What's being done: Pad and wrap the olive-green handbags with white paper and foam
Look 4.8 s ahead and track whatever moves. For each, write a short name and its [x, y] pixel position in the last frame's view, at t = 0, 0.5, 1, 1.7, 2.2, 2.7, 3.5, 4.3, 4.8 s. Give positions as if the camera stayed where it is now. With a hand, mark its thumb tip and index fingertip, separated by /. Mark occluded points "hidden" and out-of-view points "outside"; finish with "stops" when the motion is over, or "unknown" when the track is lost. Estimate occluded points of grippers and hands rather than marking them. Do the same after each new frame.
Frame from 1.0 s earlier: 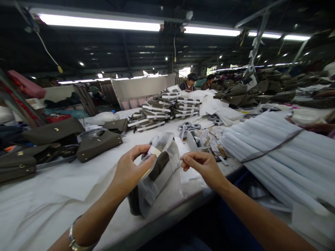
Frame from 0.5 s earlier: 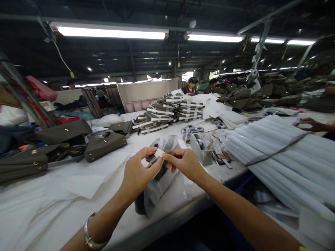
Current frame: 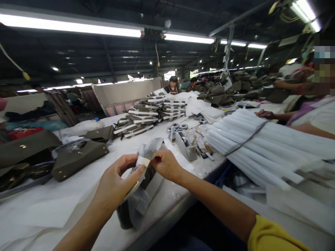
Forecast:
brown and white hang tags on a string: hidden hidden hidden [180, 140] [161, 209] [156, 197] hidden hidden hidden
left hand: [144, 165]/[141, 158] [127, 154]/[123, 152] unknown
right hand: [150, 162]/[145, 166] [172, 144]/[171, 148] [193, 131]/[195, 130] [182, 132]/[182, 137] [141, 183]/[141, 191] [139, 178]/[138, 182] [132, 193]/[130, 186] [147, 185]/[146, 185] [146, 182]/[146, 186]

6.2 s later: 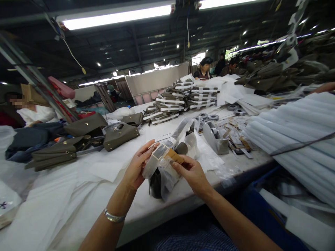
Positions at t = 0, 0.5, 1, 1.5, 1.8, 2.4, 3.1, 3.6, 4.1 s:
olive-green handbag wrapped in white padding: [169, 166] [168, 166] [170, 166] [171, 165] [171, 164] [172, 163] [164, 169] [158, 173] [159, 172]
brown and white hang tags on a string: [174, 157] [172, 163] [168, 165] [169, 174] [174, 170] [168, 175] [166, 155] [149, 154] [148, 164]
left hand: [153, 149]/[153, 142] [153, 150]/[154, 143] [152, 149]/[153, 142] [149, 150]/[149, 141] [150, 151]/[150, 143] [152, 150]/[152, 142] [148, 151]/[145, 135] [155, 156]/[144, 129] [148, 167]/[130, 144]
right hand: [172, 164]/[171, 158] [168, 173]/[167, 165] [172, 168]/[166, 170] [176, 172]/[172, 165] [182, 168]/[178, 166] [163, 189]/[170, 163] [166, 156]/[166, 153] [153, 161]/[147, 131] [162, 157]/[159, 136]

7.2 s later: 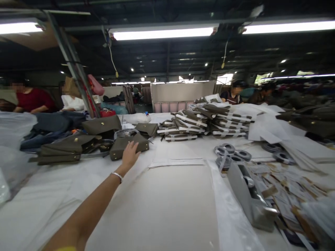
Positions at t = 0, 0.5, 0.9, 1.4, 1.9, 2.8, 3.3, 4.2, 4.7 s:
olive-green handbag with flap and gold clasp: [129, 146] [132, 141] [143, 128] [170, 238] [170, 228] [167, 222] stops
left hand: [142, 152]/[140, 145] [129, 143]/[130, 143] [132, 136]/[136, 132] outside [144, 250]/[165, 237] outside/[168, 245] outside/[178, 243] outside/[174, 242] outside/[174, 242]

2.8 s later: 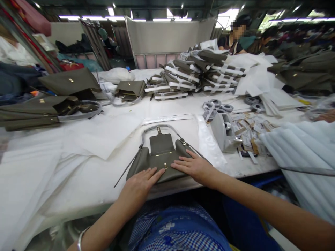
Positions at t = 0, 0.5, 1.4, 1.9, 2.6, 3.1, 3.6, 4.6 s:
thin white wrapping sheet: hidden [99, 137] [99, 137] [96, 141] [80, 140] [149, 165] [153, 164] [162, 159]
left hand: [145, 178]/[163, 168] [166, 187]/[171, 167] [167, 184]/[168, 166] [167, 184]/[168, 166] [167, 181]/[169, 165] [167, 178]/[169, 165] [166, 180]/[164, 165] [168, 167]/[168, 154]
right hand: [184, 168]/[172, 164] [175, 182]/[169, 163] [118, 140]/[114, 141] [120, 148]/[112, 140] [110, 125]/[111, 122] [160, 174]/[162, 170] [163, 171]/[159, 155] [167, 166]/[164, 152]

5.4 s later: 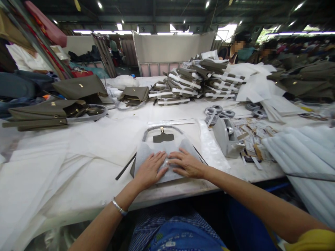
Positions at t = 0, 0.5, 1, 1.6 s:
thin white wrapping sheet: [164, 162] [164, 158] [165, 155] [164, 155]

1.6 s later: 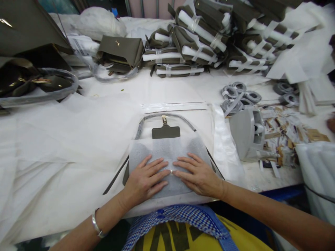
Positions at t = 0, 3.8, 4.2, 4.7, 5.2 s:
thin white wrapping sheet: [169, 167] [172, 167] [171, 174] [170, 184] [171, 188]
right hand: [184, 179]/[174, 174] [172, 148]/[180, 145] [174, 148]/[176, 141] [185, 181]/[178, 162] [182, 169]/[177, 157]

